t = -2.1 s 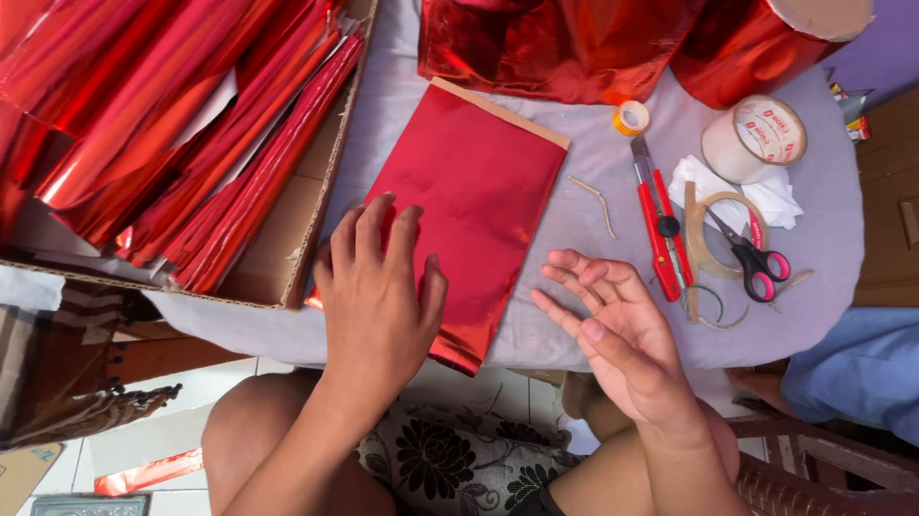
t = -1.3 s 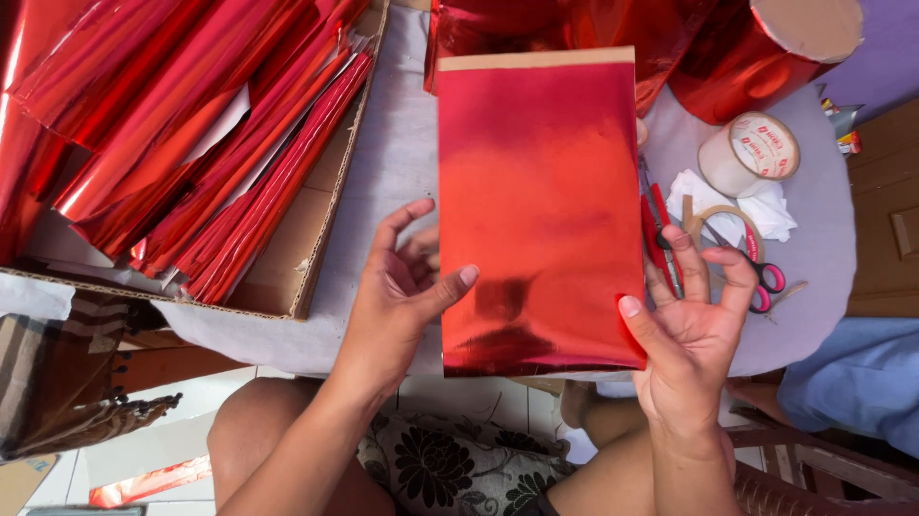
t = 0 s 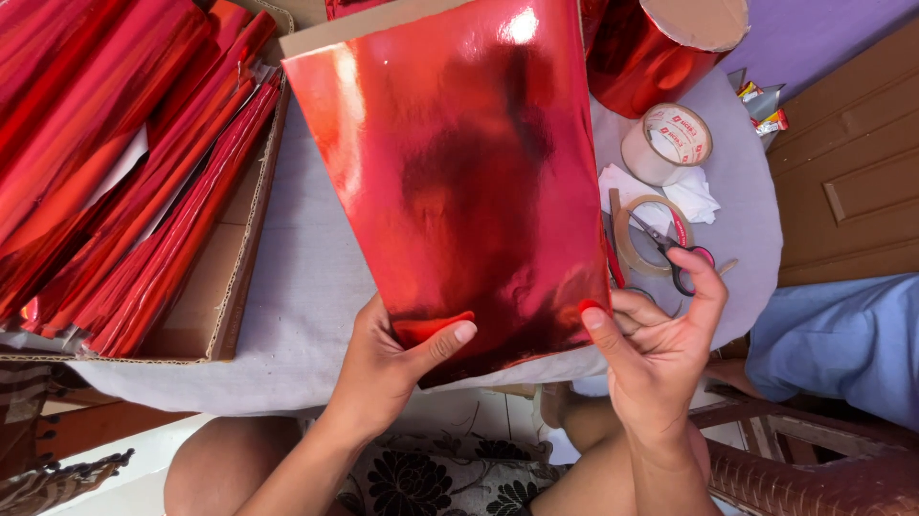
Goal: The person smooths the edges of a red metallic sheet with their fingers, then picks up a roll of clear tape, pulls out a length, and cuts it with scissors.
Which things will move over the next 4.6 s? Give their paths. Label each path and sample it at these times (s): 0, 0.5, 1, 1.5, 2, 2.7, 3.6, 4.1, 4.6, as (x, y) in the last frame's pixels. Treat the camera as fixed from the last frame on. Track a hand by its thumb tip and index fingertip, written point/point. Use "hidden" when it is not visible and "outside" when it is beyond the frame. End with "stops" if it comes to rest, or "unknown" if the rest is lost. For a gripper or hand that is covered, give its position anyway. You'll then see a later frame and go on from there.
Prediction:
red foil-covered cardboard sheet: (462, 193) (429, 189) (401, 178) (375, 176) (369, 177) (359, 179) (416, 207) (394, 198) (423, 221)
left hand: (469, 330)/(452, 309) (417, 295)/(401, 248) (406, 304)/(392, 273) (400, 310)/(384, 290) (401, 312)/(372, 322) (400, 327)/(369, 336) (423, 329)/(415, 291) (404, 315)/(387, 271) (403, 322)/(399, 279)
right hand: (590, 314)/(671, 262) (635, 291)/(638, 289) (595, 323)/(605, 313) (567, 318)/(597, 302) (561, 316)/(593, 301) (576, 302)/(589, 298) (540, 380)/(530, 318) (589, 315)/(576, 329) (578, 376)/(584, 361)

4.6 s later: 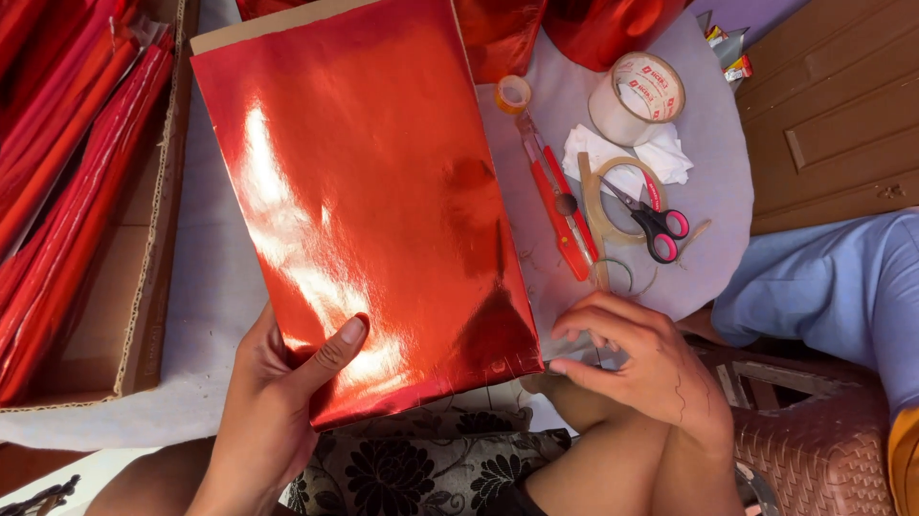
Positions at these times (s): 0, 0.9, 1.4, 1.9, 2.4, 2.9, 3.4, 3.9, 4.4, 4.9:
red foil-covered cardboard sheet: (370, 208) (378, 208) (364, 195) (351, 188) (322, 178) (321, 178) (285, 180) (266, 181) stops
left hand: (357, 328)/(350, 276) (370, 317)/(361, 266) (372, 323)/(358, 271) (369, 342)/(348, 313) (355, 343)/(335, 327) (360, 338)/(333, 333) (349, 336)/(317, 321) (338, 324)/(303, 280) (339, 327)/(309, 283) (333, 329)/(310, 286)
right hand: (556, 361)/(560, 345) (555, 364)/(563, 358) (608, 336)/(609, 338) (562, 310)/(556, 305) (539, 308)/(529, 305) (545, 325)/(528, 301) (568, 323)/(521, 287) (542, 337)/(528, 286) (537, 332)/(527, 274) (522, 326)/(527, 278)

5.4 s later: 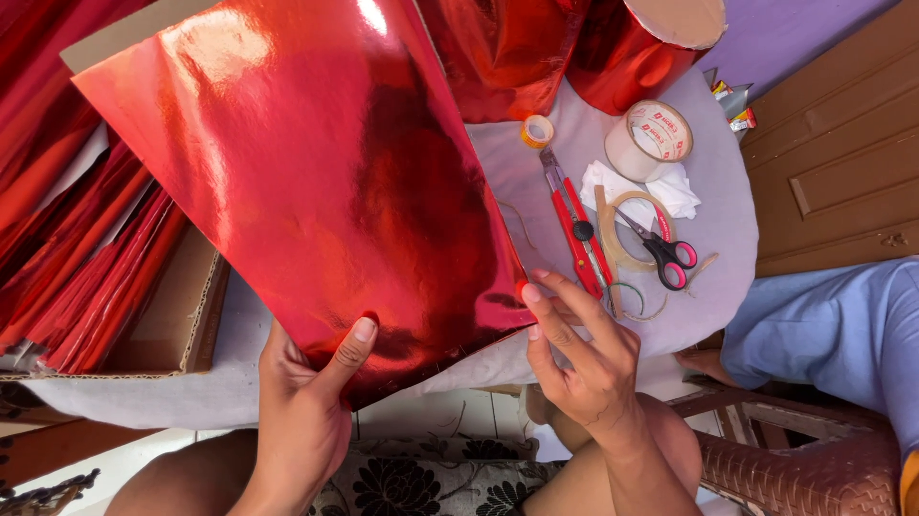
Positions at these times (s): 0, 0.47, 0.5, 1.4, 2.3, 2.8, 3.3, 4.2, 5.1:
red foil-covered cardboard sheet: (319, 201) (327, 193) (326, 196) (355, 190) (413, 217) (408, 209) (409, 209) (423, 221) (410, 208)
left hand: (368, 325)/(348, 285) (368, 318)/(343, 285) (365, 317)/(341, 280) (379, 314)/(357, 268) (410, 347)/(392, 317) (409, 351)/(392, 350) (415, 358)/(400, 343) (418, 353)/(397, 334) (400, 326)/(386, 272)
right hand: (549, 316)/(528, 288) (563, 329)/(548, 297) (576, 326)/(564, 291) (557, 355)/(559, 359) (608, 348)/(619, 337) (568, 332)/(598, 309) (556, 322)/(594, 303) (567, 327)/(552, 297) (546, 361)/(557, 361)

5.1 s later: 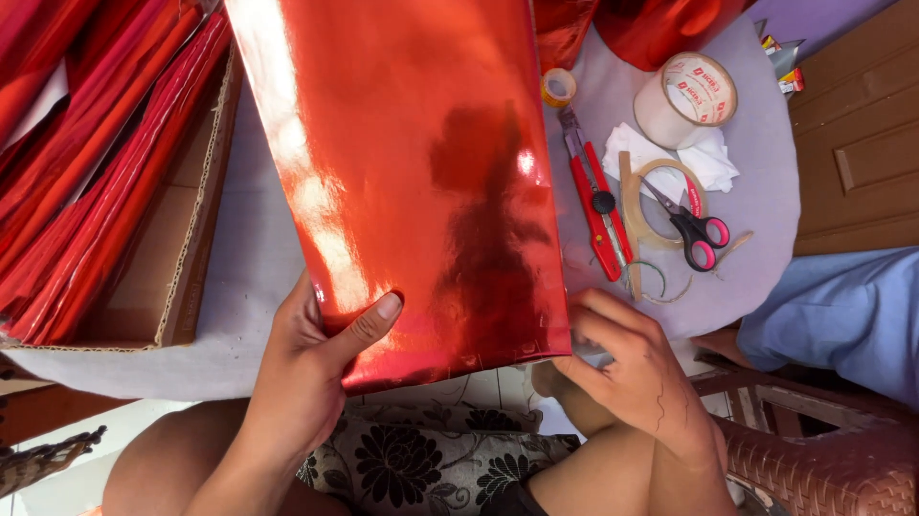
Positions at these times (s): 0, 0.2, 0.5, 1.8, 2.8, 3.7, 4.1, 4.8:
red foil-covered cardboard sheet: (409, 172) (412, 171) (413, 167) (452, 206) (455, 236) (488, 245) (468, 224) (460, 250)
left hand: (394, 304)/(381, 244) (395, 303)/(383, 246) (401, 305)/(388, 248) (427, 340)/(416, 338) (440, 350)/(398, 367) (439, 344)/(435, 325) (424, 331)/(429, 293) (394, 297)/(401, 253)
right hand: (553, 345)/(566, 344) (549, 349)/(553, 341) (549, 342)/(565, 343) (605, 301)/(621, 296) (581, 299)/(620, 291) (586, 358)/(563, 321) (609, 314)/(590, 308) (587, 323)/(579, 349)

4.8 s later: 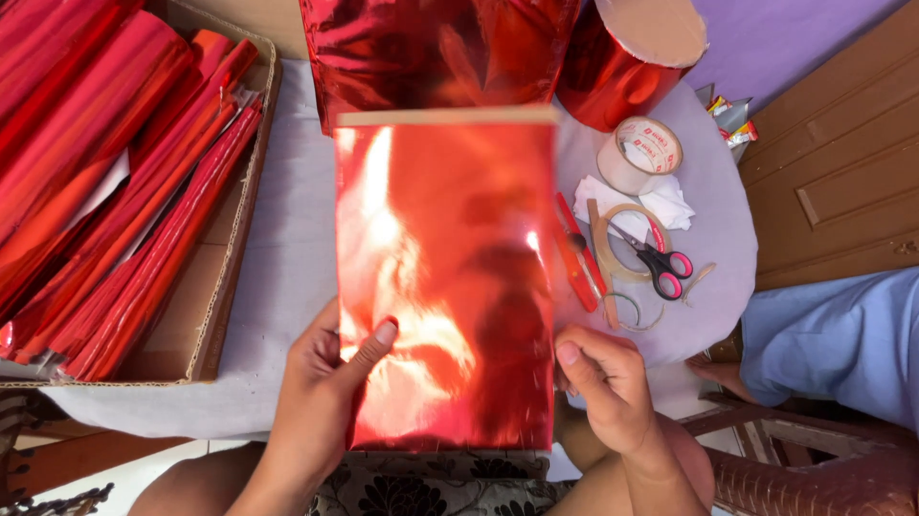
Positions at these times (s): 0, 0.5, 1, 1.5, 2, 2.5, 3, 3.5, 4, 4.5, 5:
red foil-covered cardboard sheet: (448, 287) (417, 270) (418, 269) (422, 270) (450, 290) (468, 296) (461, 301) (457, 303) (457, 302) (434, 277) (434, 277)
left hand: (391, 329)/(397, 293) (359, 311)/(371, 279) (369, 317)/(380, 297) (373, 318)/(381, 294) (401, 339)/(405, 294) (422, 357)/(422, 305) (416, 361)/(414, 310) (417, 369)/(412, 323) (414, 369)/(407, 303) (398, 346)/(390, 300) (405, 347)/(390, 290)
right hand: (563, 347)/(561, 373) (538, 360)/(523, 333) (526, 377)/(521, 384) (535, 377)/(538, 379) (613, 357)/(619, 352) (582, 344)/(604, 337) (571, 341)/(611, 333) (560, 334)/(600, 329) (563, 333)/(588, 319) (618, 341)/(615, 345) (569, 343)/(562, 310)

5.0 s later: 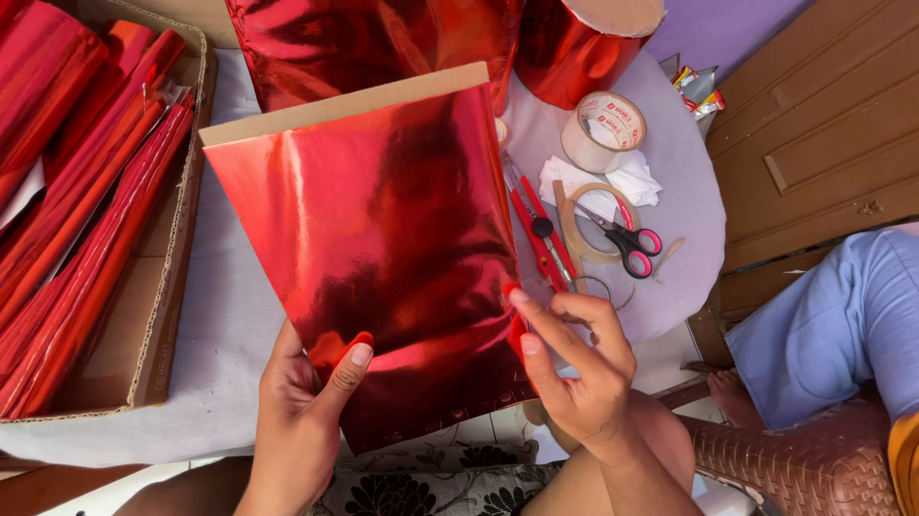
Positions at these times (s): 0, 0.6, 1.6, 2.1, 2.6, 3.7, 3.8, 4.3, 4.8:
red foil-covered cardboard sheet: (388, 272) (423, 288) (361, 132) (371, 108) (352, 107) stops
left hand: (367, 347)/(348, 288) (386, 360)/(379, 330) (342, 308)/(334, 275) (353, 279)/(347, 244) (313, 243)/(291, 201) (415, 295)/(425, 290) (422, 296)/(434, 292) (436, 307)/(446, 302) (433, 311)/(444, 306)
right hand: (536, 331)/(526, 297) (544, 338)/(558, 366) (509, 306)/(503, 292) (489, 264)/(495, 232) (465, 247)/(465, 201) (527, 280)/(513, 271) (520, 287)/(508, 275) (587, 249)/(582, 229) (611, 241)/(615, 219)

